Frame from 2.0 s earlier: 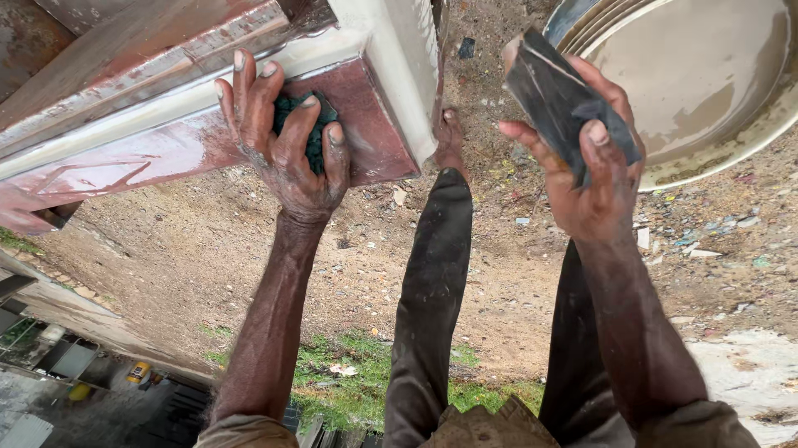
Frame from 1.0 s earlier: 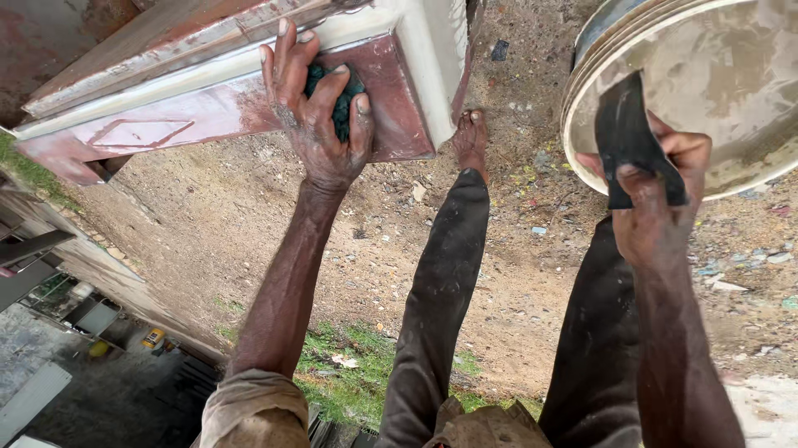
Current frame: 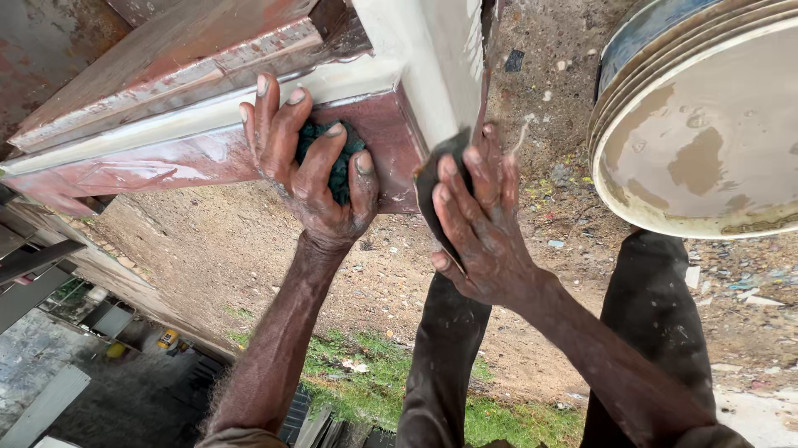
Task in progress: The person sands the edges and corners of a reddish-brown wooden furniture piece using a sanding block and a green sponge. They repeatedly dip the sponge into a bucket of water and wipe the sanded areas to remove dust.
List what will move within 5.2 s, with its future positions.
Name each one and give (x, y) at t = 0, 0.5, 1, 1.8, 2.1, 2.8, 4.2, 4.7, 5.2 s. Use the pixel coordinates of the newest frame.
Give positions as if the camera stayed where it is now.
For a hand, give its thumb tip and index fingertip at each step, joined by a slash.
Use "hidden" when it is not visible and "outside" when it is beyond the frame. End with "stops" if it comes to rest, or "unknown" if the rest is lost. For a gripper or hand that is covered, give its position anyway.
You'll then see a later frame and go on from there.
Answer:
black sandpaper sheet: (439, 187) (389, 97) (412, 147) (445, 216) (410, 141) (547, 230) (457, 147) (456, 144) (443, 135)
dark green sponge: (329, 157) (331, 154) (326, 154) (327, 151) (326, 150) (313, 140) (319, 129) stops
left hand: (359, 154)/(338, 136) (364, 162)/(339, 137) (358, 156)/(338, 134) (362, 151)/(347, 129) (361, 146)/(336, 125) (343, 147)/(323, 121) (349, 135)/(321, 111) (349, 133)/(322, 110) (346, 129)/(317, 102)
right hand: (427, 241)/(426, 162) (407, 215)/(416, 127) (406, 218)/(414, 141) (410, 226)/(430, 146) (394, 221)/(410, 128) (532, 241)/(546, 182) (458, 192)/(472, 149) (459, 196)/(472, 152) (461, 185)/(458, 153)

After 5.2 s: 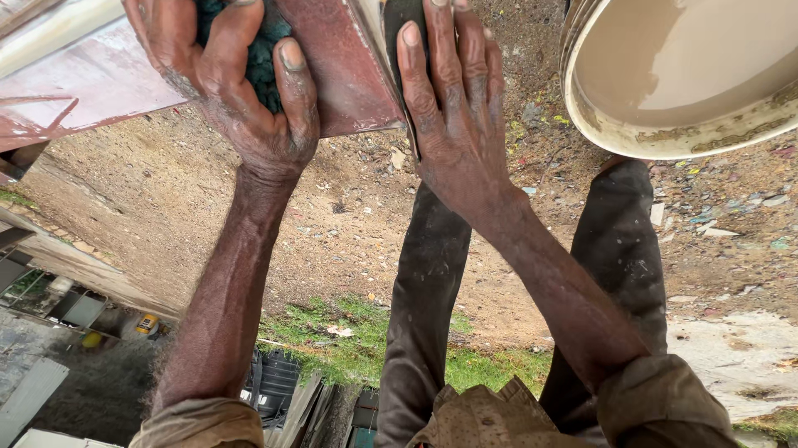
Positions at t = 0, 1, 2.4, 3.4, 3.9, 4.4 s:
black sandpaper sheet: (401, 56) (417, 90) (511, 131) (629, 104) outside outside
dark green sponge: (249, 50) (244, 52) (303, 83) (302, 93) (322, 36) (330, 48)
left hand: (288, 49)/(246, 12) (281, 61)/(239, 26) (324, 15)/(319, 3) (323, 65)/(316, 46) (356, 39)/(338, 20) (369, 48)/(346, 33)
right hand: (426, 120)/(418, 72) (424, 132)/(393, 102) (520, 157)/(509, 105) (625, 132)/(642, 68) outside outside

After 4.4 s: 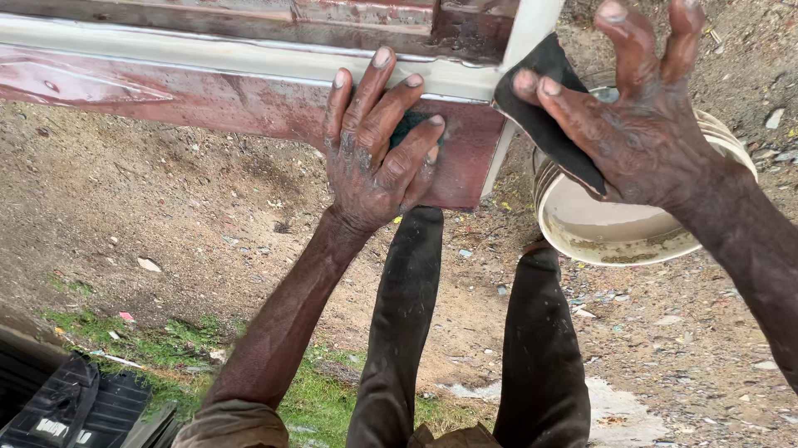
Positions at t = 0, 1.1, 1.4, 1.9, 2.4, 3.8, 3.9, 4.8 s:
black sandpaper sheet: (546, 115) (528, 108) (538, 121) (595, 163) (472, 195) (441, 104) (457, 202) (589, 225)
dark green sponge: (414, 129) (400, 130) (402, 132) (394, 134) (389, 137) (364, 125) (367, 126) hidden
left hand: (439, 137)/(439, 128) (428, 143)/(427, 130) (428, 142)/(428, 130) (423, 146)/(420, 135) (416, 154)/(416, 136) (400, 131)/(385, 107) (400, 133)/(386, 111) (462, 116)/(487, 105)
right hand: (542, 135)/(521, 89) (527, 143)/(537, 102) (525, 152)/(506, 88) (567, 184)/(589, 134) (442, 219)/(473, 169) (422, 177)/(455, 93) (427, 220)/(462, 141) (587, 239)/(601, 209)

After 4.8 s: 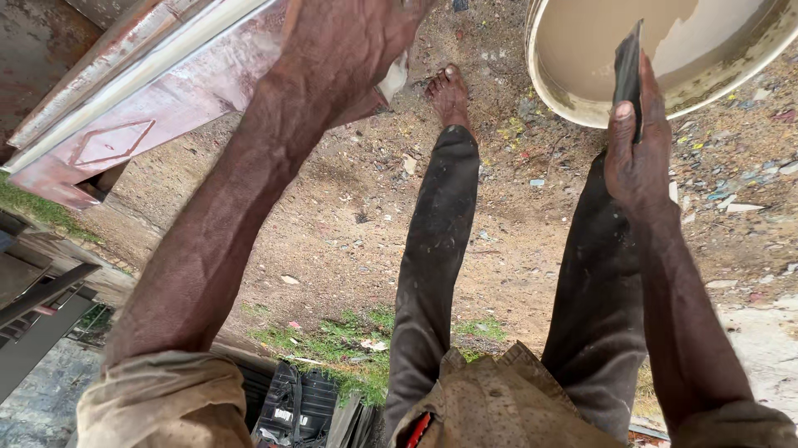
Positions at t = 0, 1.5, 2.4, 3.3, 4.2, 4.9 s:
black sandpaper sheet: (628, 81) (576, 98) (392, 68) (371, 112) (382, 26) (382, 32)
dark green sponge: hidden (381, 196) (356, 117) (350, 38) stops
left hand: (397, 30)/(412, 4) (394, 176)/(407, 155) (377, 86)/(377, 57) (353, 14)/(378, 2) (357, 15)/outside (348, 18)/(372, 2)
right hand: (624, 99)/(644, 55) (565, 112)/(596, 65) (396, 91)/(411, 19) (378, 114)/(393, 41) (366, 111)/(392, 24) (372, 108)/(393, 26)

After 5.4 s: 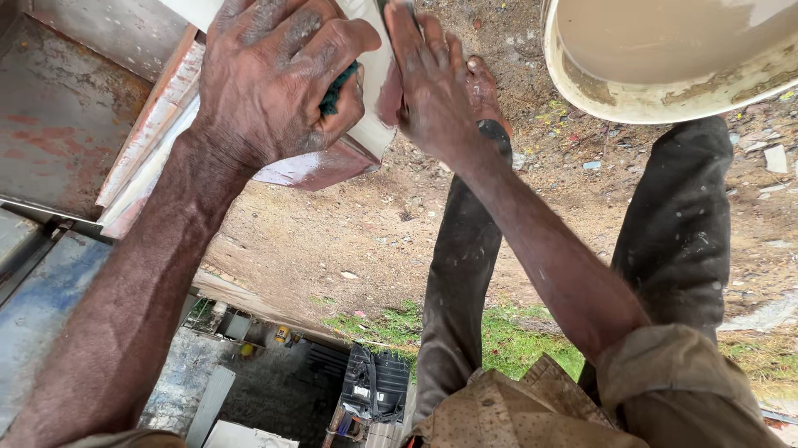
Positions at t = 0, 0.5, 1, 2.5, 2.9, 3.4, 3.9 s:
black sandpaper sheet: (391, 31) (377, 95) (384, 50) (381, 54) (369, 116) (394, 35) (376, 109)
right hand: (394, 121)/(398, 39) (396, 140)/(387, 73) (391, 126)/(398, 32) (389, 121)/(386, 50) (388, 142)/(384, 79) (393, 117)/(400, 37) (388, 136)/(385, 78)

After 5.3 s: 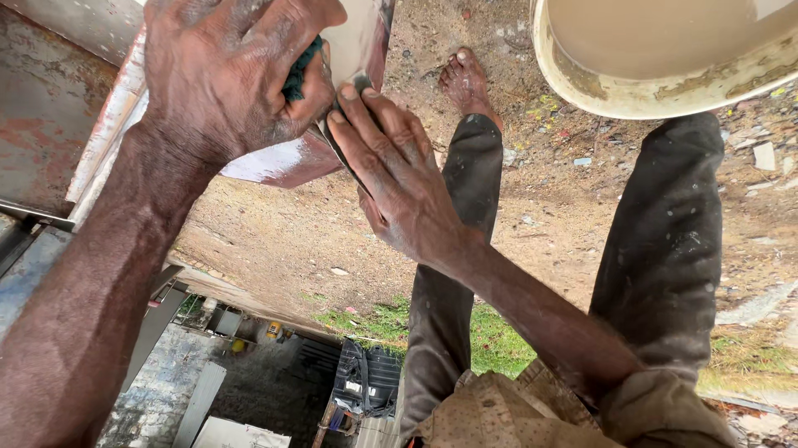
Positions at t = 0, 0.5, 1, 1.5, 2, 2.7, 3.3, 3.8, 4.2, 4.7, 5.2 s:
black sandpaper sheet: (340, 124) (380, 44) (349, 107) (354, 81) (359, 54) (352, 93) (466, 136) (548, 168) (642, 178) (665, 158) (708, 138)
dark green sponge: (301, 71) (301, 69) (300, 74) (298, 69) (299, 69) (304, 66) (324, 55) (426, 26) outside hidden hidden
left hand: (287, 66)/(311, 40) (286, 57)/(314, 30) (282, 62)/(310, 40) (291, 57)/(316, 30) (287, 52)/(319, 19) (289, 56)/(313, 34) (306, 38)/outside outside outside (362, 92)/(348, 17) unknown
right hand: (370, 139)/(360, 88) (376, 107)/(371, 36) (372, 131)/(363, 72) (373, 103)/(373, 20) (385, 116)/(372, 49) (374, 135)/(357, 82) (404, 96)/(389, 15) (554, 189)/(540, 147) (642, 196)/(631, 154) (670, 180)/(658, 134) (704, 156)/(705, 107)

